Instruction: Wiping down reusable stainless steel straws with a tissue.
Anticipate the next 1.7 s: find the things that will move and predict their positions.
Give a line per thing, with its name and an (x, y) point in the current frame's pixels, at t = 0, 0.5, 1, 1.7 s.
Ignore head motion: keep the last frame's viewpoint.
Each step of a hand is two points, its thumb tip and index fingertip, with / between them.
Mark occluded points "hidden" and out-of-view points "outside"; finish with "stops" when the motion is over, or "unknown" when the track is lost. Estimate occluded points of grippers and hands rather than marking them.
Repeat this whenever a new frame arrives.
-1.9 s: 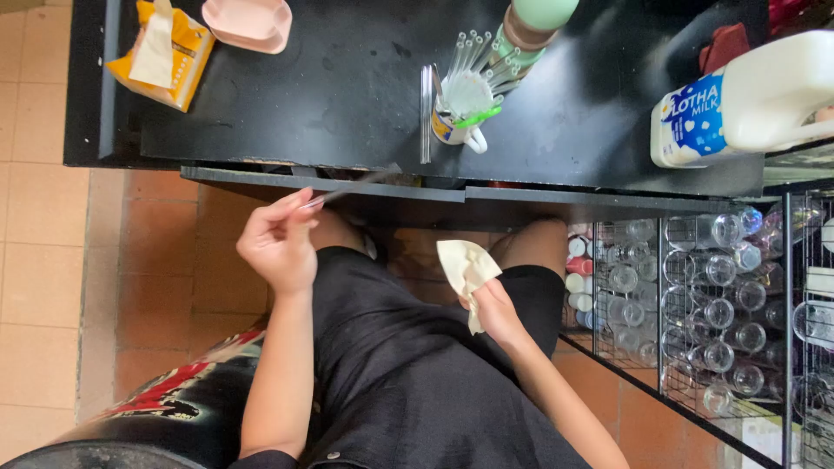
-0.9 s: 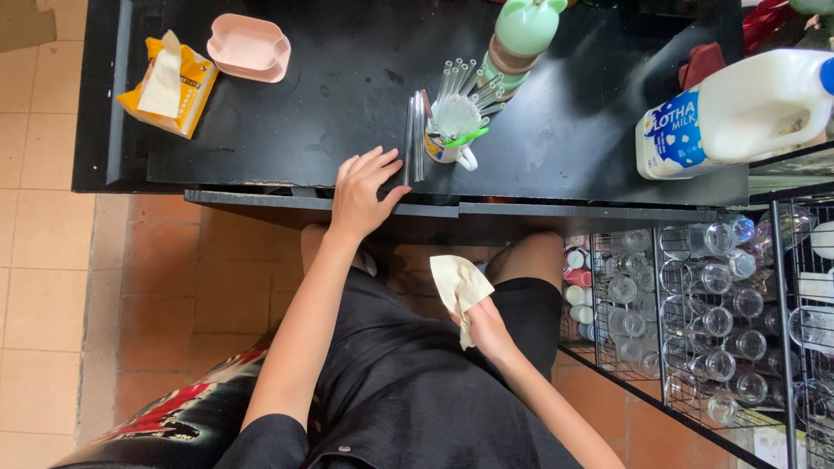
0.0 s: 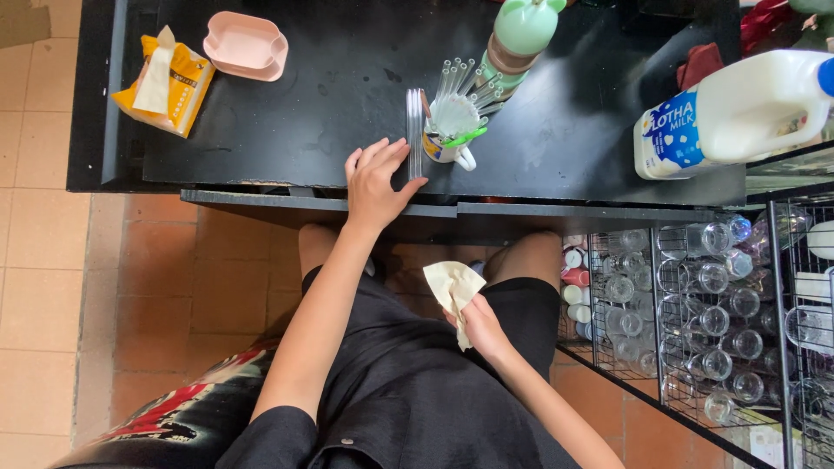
left hand: (423, 179)/(406, 149) (420, 178)/(406, 147) (412, 160)/(403, 133) (479, 100)/(476, 101)

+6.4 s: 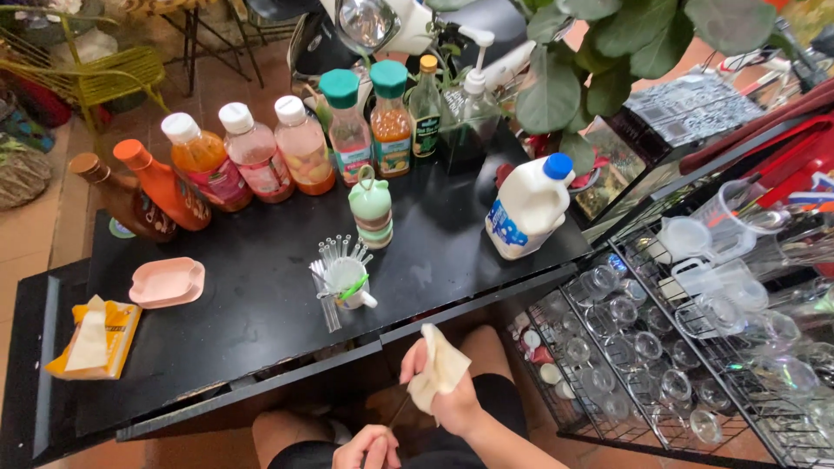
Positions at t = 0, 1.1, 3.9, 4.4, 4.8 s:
white tissue: (438, 367) (406, 375) (450, 333) (405, 350) (388, 366)
clear reusable straw: (404, 401) (415, 356) hidden (421, 341) (404, 350)
left hand: (383, 438)/(392, 446) (401, 402)/(410, 395) unknown
right hand: (433, 360)/(417, 369) (422, 359)/(400, 364) (450, 337)/(425, 340) (424, 327)/(408, 335) (411, 355)/(394, 349)

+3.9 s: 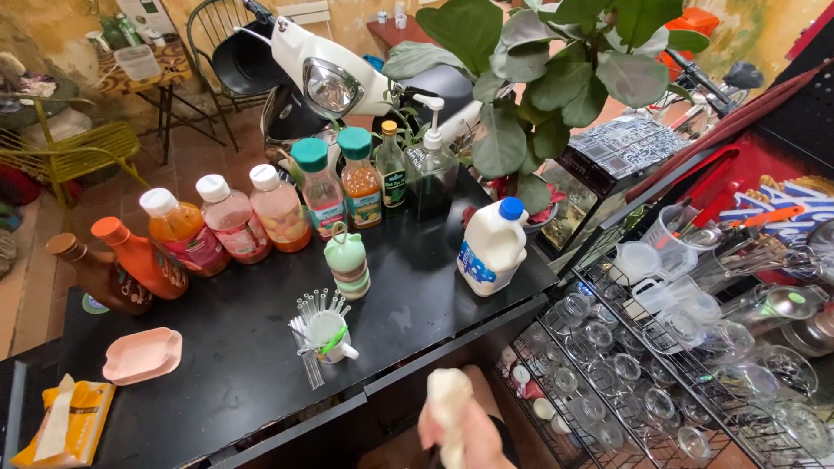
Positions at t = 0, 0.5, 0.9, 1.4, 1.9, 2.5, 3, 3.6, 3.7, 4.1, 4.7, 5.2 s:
white tissue: (448, 401) (406, 424) (389, 444) (401, 439) (418, 403) (408, 414) (390, 442) (402, 421) (411, 412) (409, 404) (391, 436) (371, 460)
clear reusable straw: hidden (421, 413) (404, 425) (415, 441) (402, 463) (405, 456) (393, 449) (399, 454) (400, 453) (395, 445) (380, 430) (397, 432)
right hand: (449, 405)/(425, 411) (422, 398)/(407, 408) (412, 429)/(394, 425) (414, 433)/(397, 443) (424, 398)/(400, 404) (408, 415)/(394, 421) (387, 439)/(381, 440) (410, 407)/(392, 412) (423, 396)/(399, 406) (418, 403)/(415, 405) (385, 449)/(375, 434) (388, 449)/(380, 443)

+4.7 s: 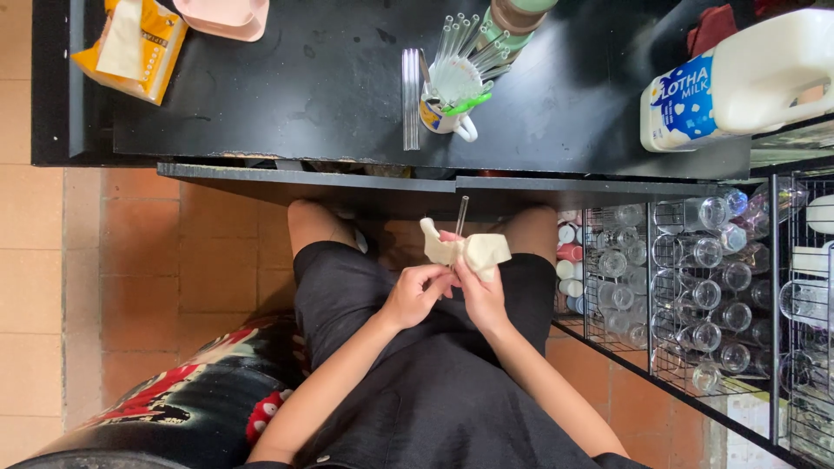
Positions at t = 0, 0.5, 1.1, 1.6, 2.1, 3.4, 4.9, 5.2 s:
white tissue: (469, 249) (435, 256) (471, 243) (436, 281) (426, 304) (467, 265) (451, 266) (460, 259)
clear reusable straw: (457, 236) (469, 245) (456, 266) (455, 250) (423, 232) (397, 106) stops
clear reusable straw: hidden hidden hidden hidden hidden hidden (414, 95) (477, 235)
left hand: (451, 277)/(457, 282) (449, 281)/(453, 282) (448, 283)/(450, 286) (422, 258)/(430, 254) (423, 232)/(431, 231) (399, 95)/(383, 89) (346, 106)/(335, 110) (422, 262)/(413, 263)
right hand: (459, 258)/(451, 237) (456, 256)/(448, 245) (491, 228)/(454, 235) (451, 265)/(436, 268) (433, 286)/(420, 293) (482, 260)/(461, 257) (470, 266)/(452, 256) (473, 255)/(447, 254)

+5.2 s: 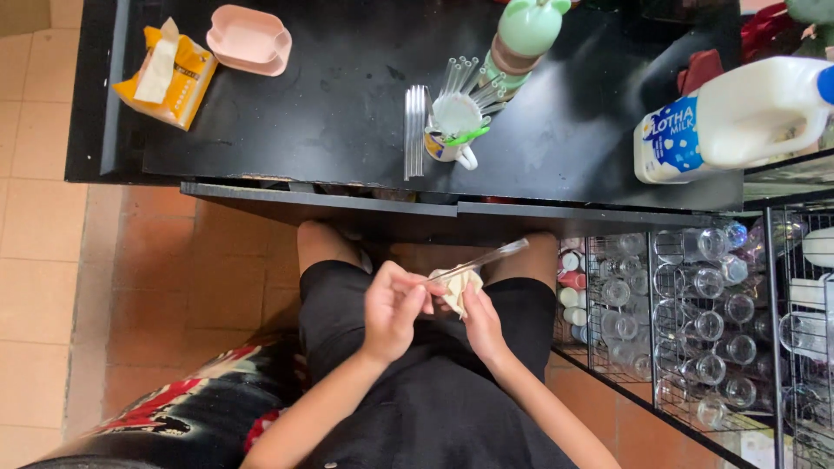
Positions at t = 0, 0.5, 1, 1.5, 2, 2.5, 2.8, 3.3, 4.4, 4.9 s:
white tissue: (457, 288) (458, 273) (482, 271) (469, 264) (457, 271) (472, 254) (458, 270) (479, 256) (434, 277) (480, 264)
clear reusable straw: (472, 264) (462, 265) (456, 290) (445, 278) (440, 265) (446, 273) (441, 277) (443, 269) (441, 270) (448, 278)
left hand: (419, 288)/(410, 288) (427, 293)/(424, 293) (435, 307)/(441, 307) (425, 292)/(427, 290) (420, 284)/(429, 287) (425, 289)/(435, 292) (423, 288)/(430, 285) (421, 286)/(431, 284) (425, 292)/(432, 288) (428, 296)/(433, 286)
right hand: (470, 284)/(446, 282) (476, 279)/(452, 272) (488, 265)/(470, 266) (480, 259)/(460, 258) (469, 268)/(452, 265) (476, 247)/(459, 253) (457, 265)/(442, 267) (488, 253)/(472, 248) (441, 270)/(424, 271) (484, 257)/(468, 258)

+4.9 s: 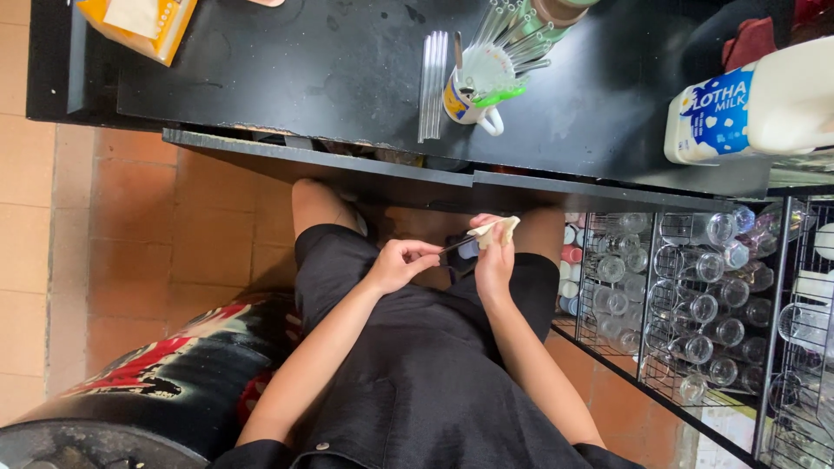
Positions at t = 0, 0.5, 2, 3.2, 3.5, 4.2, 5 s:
white tissue: (494, 231) (499, 217) (459, 226) (449, 245) (437, 265) (451, 272) (452, 274)
clear reusable straw: (459, 244) (458, 241) (457, 228) (458, 231) (433, 235) (399, 252) hidden
left hand: (436, 261)/(441, 251) (431, 254)/(443, 259) (428, 254)/(433, 260) (435, 259)/(440, 261) (414, 231)/(429, 224) (375, 229)/(383, 231) (446, 266)/(435, 275)
right hand: (499, 224)/(482, 224) (506, 209)/(484, 211) (463, 224)/(442, 227) (456, 238)/(434, 244) (438, 262)/(435, 268) (463, 261)/(434, 274) (441, 291)/(454, 261)

